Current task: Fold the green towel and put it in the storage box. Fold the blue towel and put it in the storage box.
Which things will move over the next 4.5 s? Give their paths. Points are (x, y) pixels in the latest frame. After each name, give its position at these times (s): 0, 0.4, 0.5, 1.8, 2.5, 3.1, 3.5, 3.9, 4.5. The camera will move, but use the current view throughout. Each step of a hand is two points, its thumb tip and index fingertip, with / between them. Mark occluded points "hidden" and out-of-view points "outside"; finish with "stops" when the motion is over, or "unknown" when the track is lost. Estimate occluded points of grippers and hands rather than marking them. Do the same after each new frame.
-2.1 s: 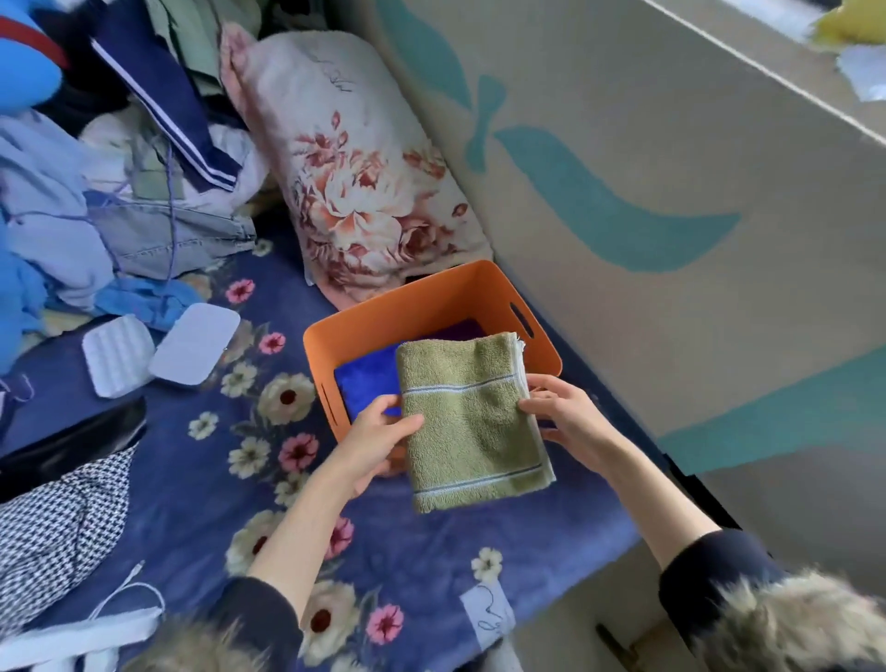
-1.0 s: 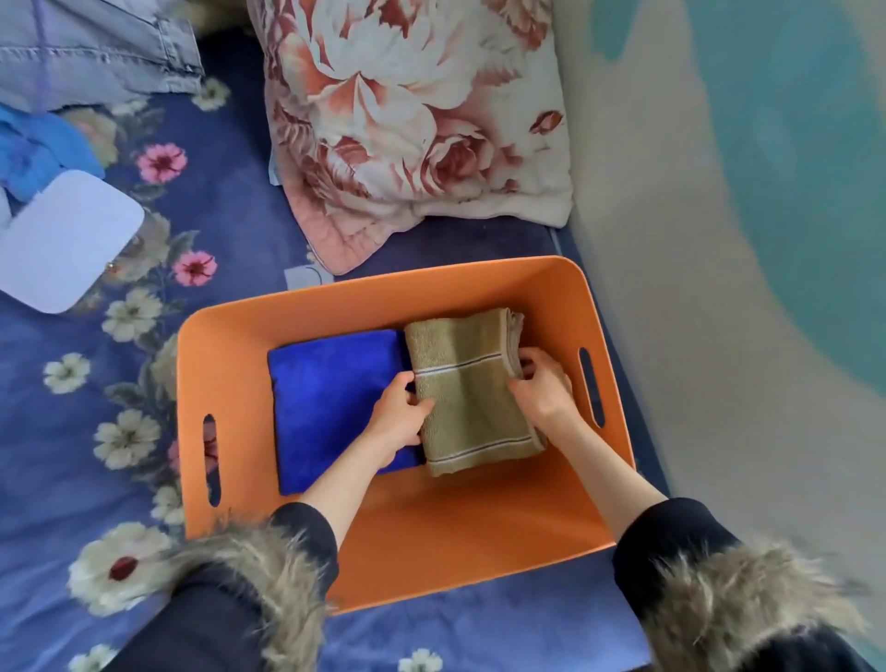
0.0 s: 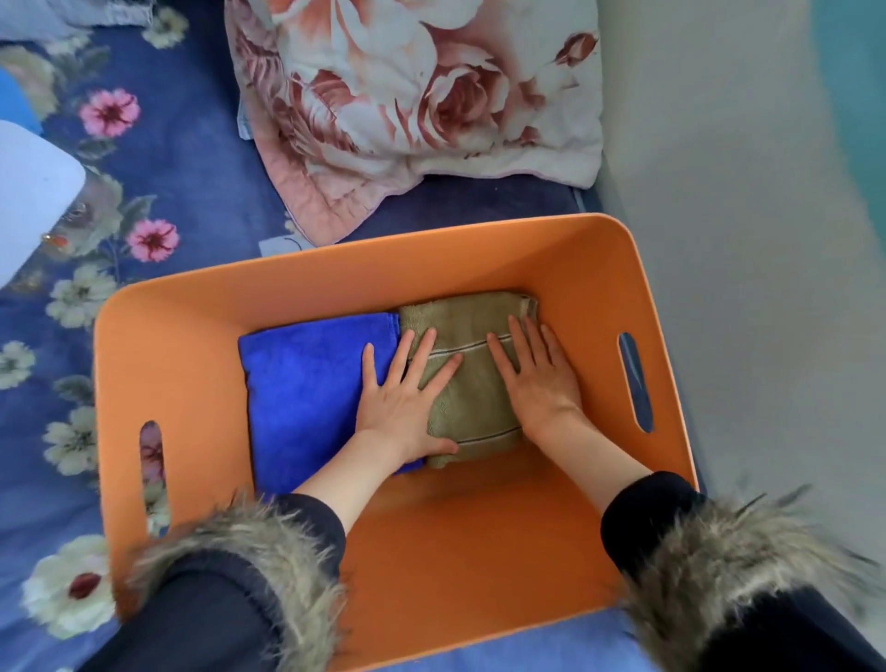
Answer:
left hand: (463, 444)/(456, 348) (426, 449)/(427, 368) (429, 470)/(428, 377) unknown
right hand: (519, 396)/(494, 325) (504, 426)/(508, 347) (510, 452)/(527, 359) unknown

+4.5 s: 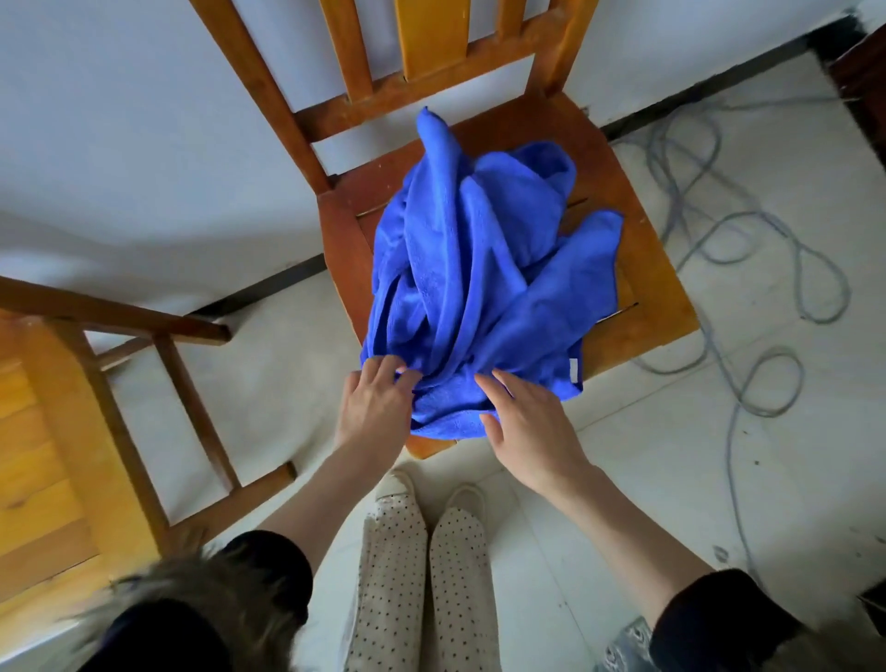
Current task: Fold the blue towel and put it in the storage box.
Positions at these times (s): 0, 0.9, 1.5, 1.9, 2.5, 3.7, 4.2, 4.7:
blue towel with white tag: (464, 263) (511, 52) hidden hidden hidden hidden hidden hidden

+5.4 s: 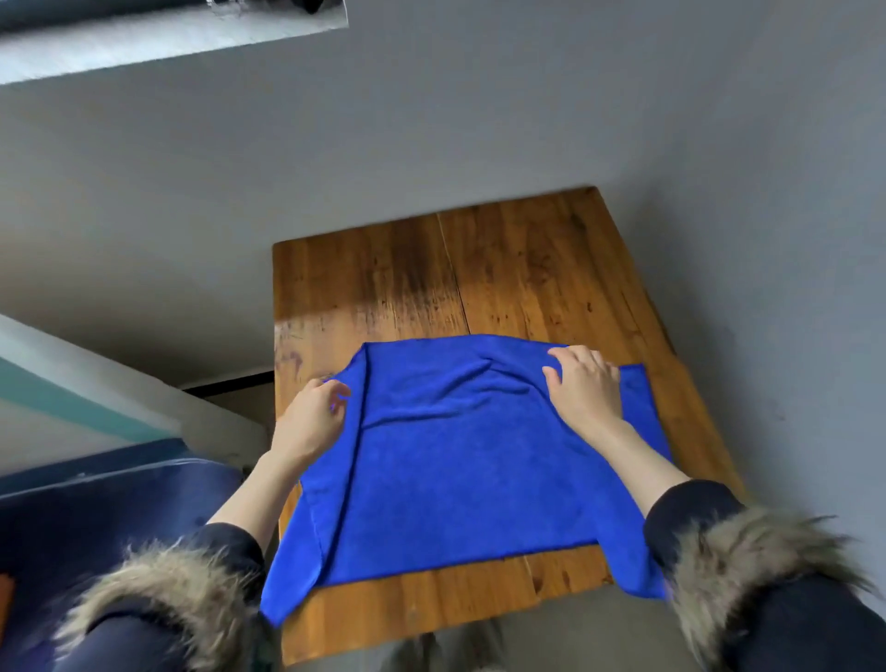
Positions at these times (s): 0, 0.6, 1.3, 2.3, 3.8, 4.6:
blue towel with white tag: (471, 464) (479, 451) (440, 451) (448, 446) (450, 419) (456, 428)
left hand: (336, 397)/(347, 390) (307, 401)/(300, 381) (282, 354)/(277, 348) (398, 410)/(406, 384) (512, 427)/(512, 397) (517, 429)/(512, 399)
right hand: (549, 363)/(553, 346) (399, 423)/(424, 395) (394, 421)/(421, 391) (493, 408)/(506, 384) (652, 422)/(651, 413) (710, 480)/(712, 479)

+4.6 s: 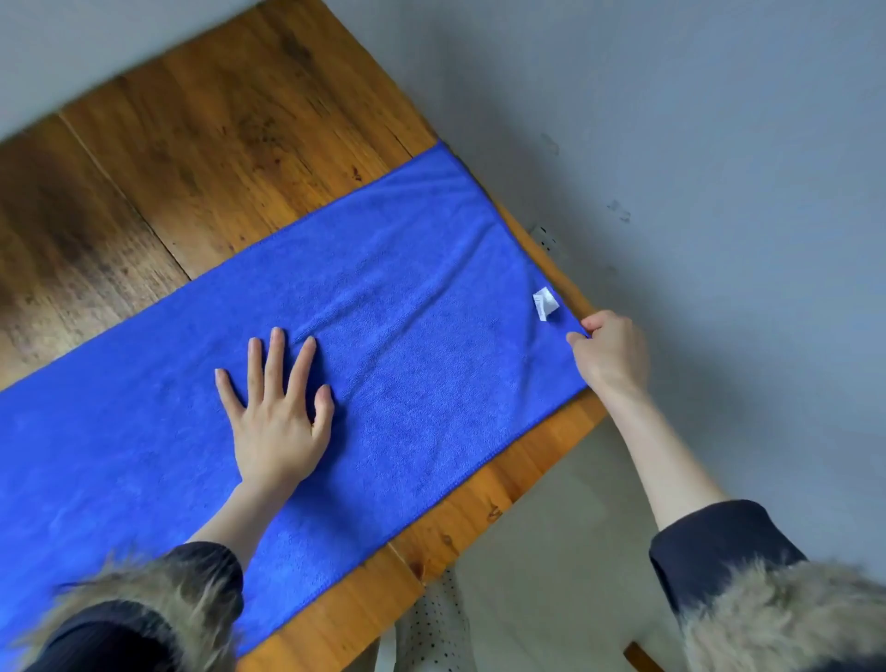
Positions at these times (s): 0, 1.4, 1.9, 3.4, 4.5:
blue towel with white tag: (221, 436) (486, 357) (379, 468) (311, 469) (292, 479)
left hand: (322, 388)/(308, 346) outside (288, 63)/(316, 70) (75, 486)/(116, 471) (70, 503)/(109, 478)
right hand: (576, 332)/(579, 329) outside/(865, 73) (795, 238)/(766, 222) outside outside

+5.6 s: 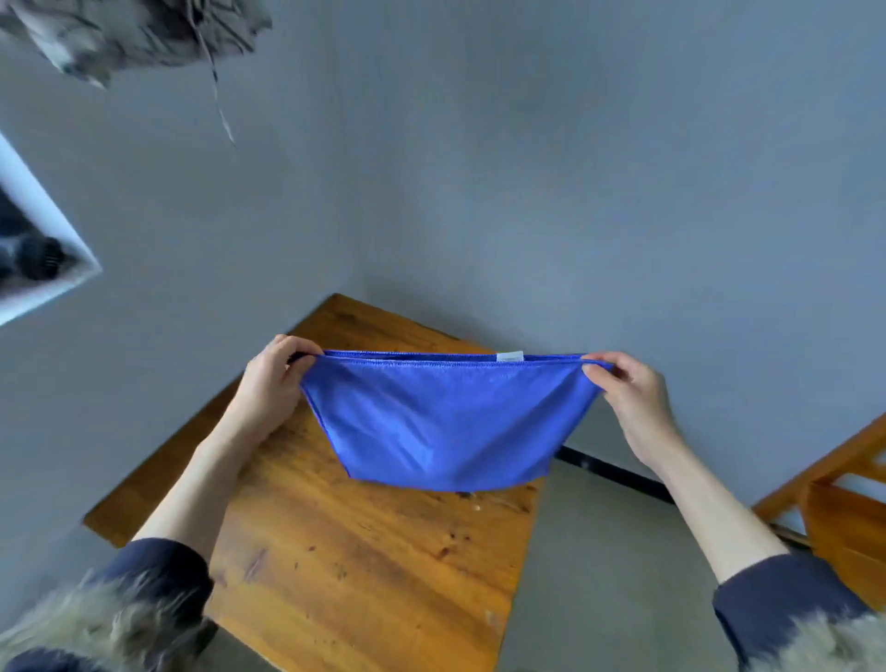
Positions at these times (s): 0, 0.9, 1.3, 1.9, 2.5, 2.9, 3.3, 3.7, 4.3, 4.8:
blue towel with white tag: (450, 420) (438, 380) (413, 423) (370, 381) (410, 552) (418, 550) (421, 518) (418, 514) stops
left hand: (306, 358)/(323, 355) (222, 279)/(246, 278) (205, 293)/(223, 280) (176, 303)/(188, 301) (271, 572)/(281, 573) (295, 563)/(300, 570) (305, 506)/(312, 508) (311, 493)/(317, 496) (349, 509)/(341, 485) (362, 504)/(355, 480)
right hand: (583, 368)/(579, 359) (604, 262)/(601, 252) (585, 276)/(586, 252) (532, 279)/(534, 274) (535, 497)/(533, 498) (534, 504)/(531, 507) (509, 460)/(509, 459) (493, 454)/(493, 454) (464, 480)/(466, 459) (461, 489)/(467, 463)

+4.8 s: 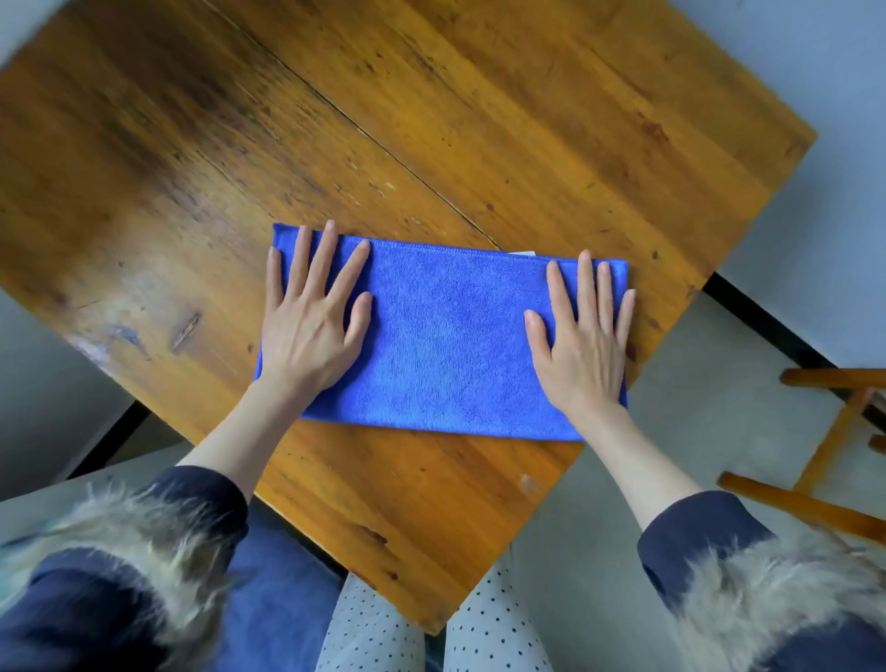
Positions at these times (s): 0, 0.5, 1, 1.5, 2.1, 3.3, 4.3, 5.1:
blue towel with white tag: (446, 337) (446, 337) (437, 356) (413, 336) (428, 329) (502, 310) stops
left hand: (362, 293)/(356, 246) (364, 384)/(367, 338) (281, 396)/(243, 397) (251, 354)/(232, 362) (363, 284)/(374, 278) (550, 415)/(556, 377) (499, 290)/(493, 230) (478, 338)/(475, 284)
right hand: (534, 310)/(555, 266) (501, 389)/(525, 337) (398, 435)/(402, 379) (362, 411)/(380, 354) (559, 374)/(540, 354) (592, 316)/(569, 330) (525, 291)/(545, 247) (513, 355)/(528, 306)

